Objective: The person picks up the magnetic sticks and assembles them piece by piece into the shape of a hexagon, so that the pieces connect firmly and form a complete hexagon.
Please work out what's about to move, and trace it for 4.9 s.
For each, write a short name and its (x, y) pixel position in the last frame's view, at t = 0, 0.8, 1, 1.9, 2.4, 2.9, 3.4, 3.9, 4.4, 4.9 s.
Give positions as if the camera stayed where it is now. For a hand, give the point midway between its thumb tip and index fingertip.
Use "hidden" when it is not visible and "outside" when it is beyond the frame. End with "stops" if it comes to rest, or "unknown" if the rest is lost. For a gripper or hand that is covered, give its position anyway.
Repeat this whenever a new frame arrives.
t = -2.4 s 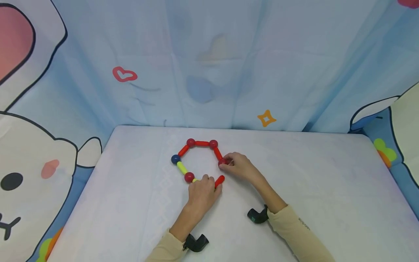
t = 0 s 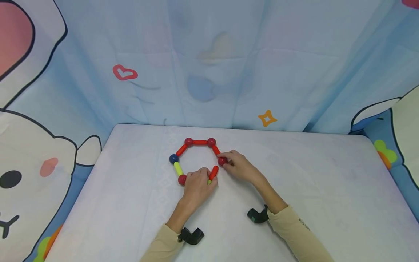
magnetic stick and ball hexagon: (197, 162) (196, 161) (196, 161) (201, 163) (204, 163) (206, 164) (214, 167) stops
left hand: (224, 176) (226, 175) (226, 175) (207, 158) (200, 159) (204, 162) (210, 163) (213, 166) stops
right hand: (232, 160) (230, 160) (229, 161) (233, 162) (236, 161) (237, 163) (240, 165) stops

